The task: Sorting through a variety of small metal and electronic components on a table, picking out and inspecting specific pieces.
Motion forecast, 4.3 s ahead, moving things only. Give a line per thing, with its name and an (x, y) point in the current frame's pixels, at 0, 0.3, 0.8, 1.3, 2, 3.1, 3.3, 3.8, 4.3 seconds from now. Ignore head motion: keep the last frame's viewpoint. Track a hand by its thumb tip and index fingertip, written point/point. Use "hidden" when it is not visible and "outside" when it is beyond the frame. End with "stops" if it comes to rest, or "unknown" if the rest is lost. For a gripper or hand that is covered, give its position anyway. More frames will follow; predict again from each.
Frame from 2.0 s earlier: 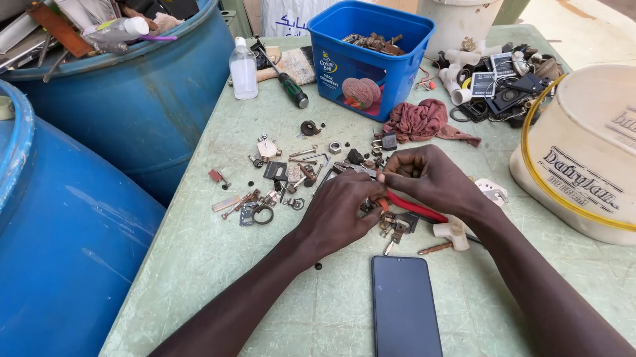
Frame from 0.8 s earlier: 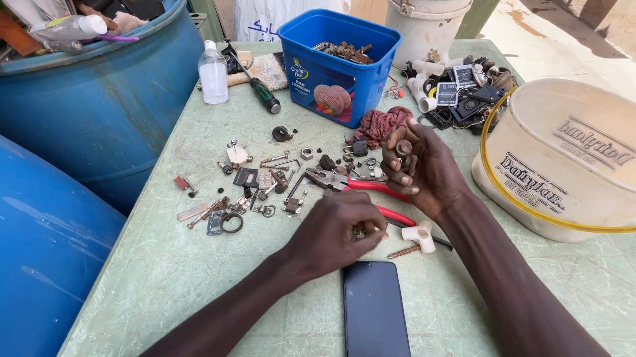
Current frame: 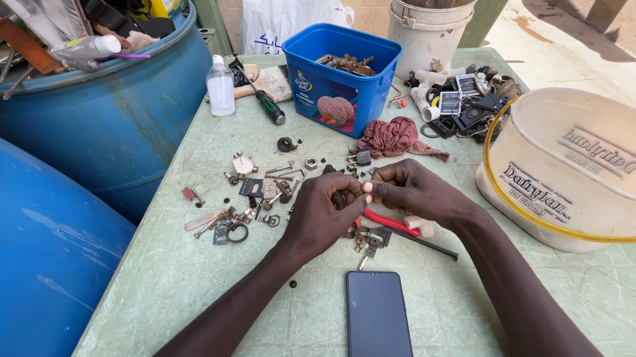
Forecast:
handful of rusty metal parts: (419, 163) (424, 163) (389, 210) (398, 201) (400, 193) (401, 175) (406, 177) (404, 188) (392, 197)
left hand: (365, 196)/(367, 199) (364, 257)/(380, 236) (358, 192)/(357, 171) (345, 242)/(347, 238) (353, 193)/(354, 175) (289, 189)/(300, 188) (283, 200)/(292, 193) (284, 192)/(289, 191) (285, 201)/(288, 202)
right hand: (364, 186)/(371, 207) (424, 125)/(402, 144) (353, 174)/(358, 199) (370, 172)/(378, 198) (375, 160)/(363, 177) (397, 143)/(402, 173) (398, 154)/(407, 173) (390, 158)/(405, 176) (377, 170)/(367, 176)

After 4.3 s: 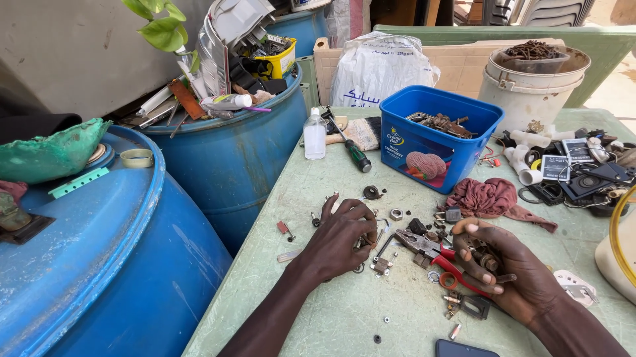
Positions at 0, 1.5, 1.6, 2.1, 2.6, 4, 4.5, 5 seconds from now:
yellow-handled screwdriver: (507, 257) (507, 257) (507, 257) (507, 257) (507, 257) (507, 257) (507, 257) (485, 243)
handful of rusty metal parts: (487, 260) (462, 271) (460, 269) (459, 250) (485, 158) hidden hidden hidden
left hand: (367, 246)/(371, 248) (352, 223)/(357, 225) (352, 224)/(358, 228) (383, 225)/(393, 208) (405, 229)/(407, 202) (382, 230)/(392, 201) (378, 230)/(390, 206) (378, 236)/(390, 214)
right hand: (470, 229)/(458, 233) (454, 238)/(425, 250) (446, 238)/(431, 253) (430, 235)/(413, 245) (461, 153)/(449, 166) unknown

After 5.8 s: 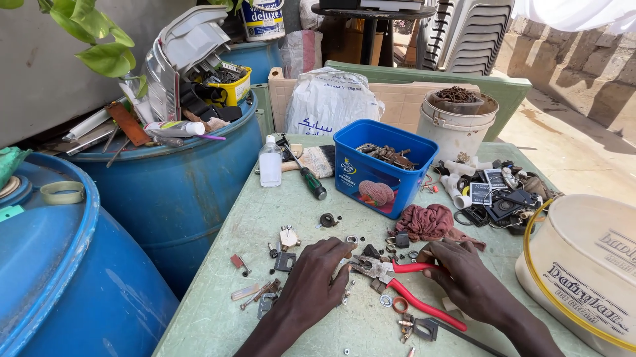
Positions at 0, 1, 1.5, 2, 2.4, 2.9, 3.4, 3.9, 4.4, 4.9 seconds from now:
red-handled pliers: (394, 276) (353, 253) (267, 169) (260, 201) (264, 206) stops
yellow-handled screwdriver: (413, 256) (407, 289) hidden hidden hidden hidden (297, 201) stops
left hand: (349, 265)/(357, 245) (359, 248)/(370, 234) (264, 201)/(266, 187) (258, 209)/(258, 208) (243, 213)/(244, 208) (258, 210)/(261, 196) (250, 207)/(244, 195) (253, 221)/(253, 206) (275, 218)/(278, 203) (284, 224)/(285, 204)
right hand: (425, 267)/(422, 272) (380, 259)/(376, 261) (288, 164)/(295, 172) (273, 195)/(276, 199) (276, 204)/(276, 197) (261, 221)/(254, 213) (327, 208)/(317, 193) (298, 211)/(292, 211) (486, 158)/(490, 155) (484, 161)/(497, 158)

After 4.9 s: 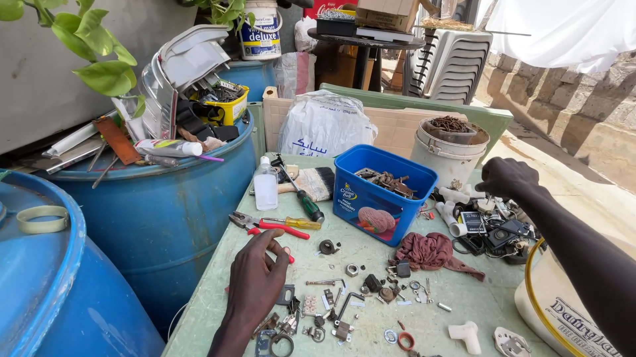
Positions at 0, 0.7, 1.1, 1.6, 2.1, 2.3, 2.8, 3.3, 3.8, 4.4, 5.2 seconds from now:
small black plastic knob: (372, 284) (372, 284) (372, 284) (372, 284) (372, 284) (372, 284) (372, 284) (374, 292) (371, 292) (365, 287) (401, 287)
left hand: (284, 252)/(285, 231) (308, 271)/(310, 248) (305, 270)/(309, 245) (307, 272)/(313, 253) (318, 277)/(326, 264) (323, 282)/(333, 270) (340, 297)/(350, 283) (378, 306)/(387, 286) (377, 307)/(382, 294) (371, 297)/(386, 270) (407, 299)/(409, 267)
right hand: (476, 189)/(488, 187) (436, 277)/(427, 270) (435, 290)/(434, 294) (428, 279)/(423, 280) (447, 258)/(441, 256) (457, 258)/(446, 267) (430, 290)/(425, 284) (425, 303)/(418, 297) (426, 315)/(426, 306) (434, 316)/(427, 307) (411, 288)/(414, 305)

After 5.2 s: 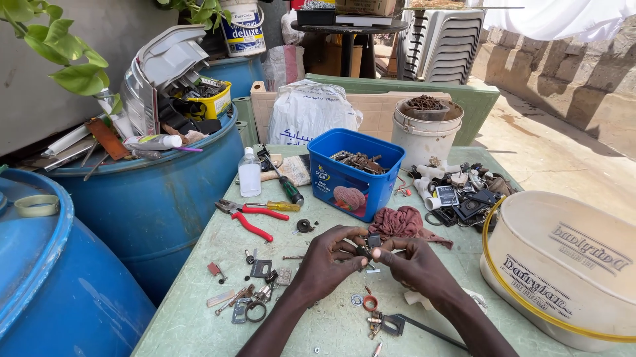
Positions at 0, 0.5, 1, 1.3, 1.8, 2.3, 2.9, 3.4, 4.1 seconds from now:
small black plastic knob: (364, 252) (396, 216) hidden hidden hidden hidden hidden hidden hidden
small black box component: (374, 240) (374, 240) (374, 240) (374, 240) (374, 235) (441, 196) hidden hidden hidden
left hand: (367, 261)/(370, 233) (368, 256)/(367, 211) (334, 238)/(337, 211) (332, 240)/(336, 216) (333, 240)/(338, 216) (335, 237)/(339, 217) (334, 242)/(339, 227) (360, 245)/(362, 251) (379, 238)/(381, 237)
right hand: (371, 251)/(377, 267) (394, 216)/(408, 233) (475, 179)/(492, 182) (417, 190)/(428, 196) (375, 232)/(369, 230) (441, 194)/(448, 186) (378, 253)/(369, 252) (391, 250)/(385, 249) (396, 236)/(386, 234)

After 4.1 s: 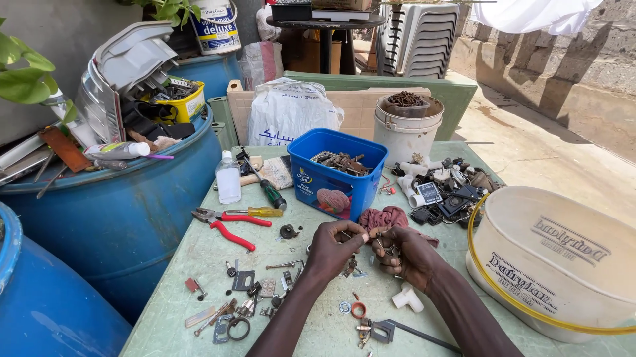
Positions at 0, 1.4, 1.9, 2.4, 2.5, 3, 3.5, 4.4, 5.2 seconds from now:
long black rod with square bracket: (410, 332) (410, 332) (382, 300) (412, 224) (434, 210) hidden hidden hidden hidden
left hand: (363, 237)/(366, 237) (361, 333)/(369, 319) (343, 305)/(356, 292) (345, 305)/(357, 290) (346, 307)/(362, 298) (349, 307)/(359, 298) (342, 305)/(357, 294) (332, 284)/(339, 281) (329, 283)/(336, 284)
right hand: (380, 234)/(370, 233) (422, 238)/(416, 233) (392, 302)/(395, 299) (417, 224)/(412, 227) (437, 218)/(434, 207) (523, 203)/(527, 190) (399, 272)/(397, 273) (367, 270)/(361, 271) (367, 272)/(370, 272)

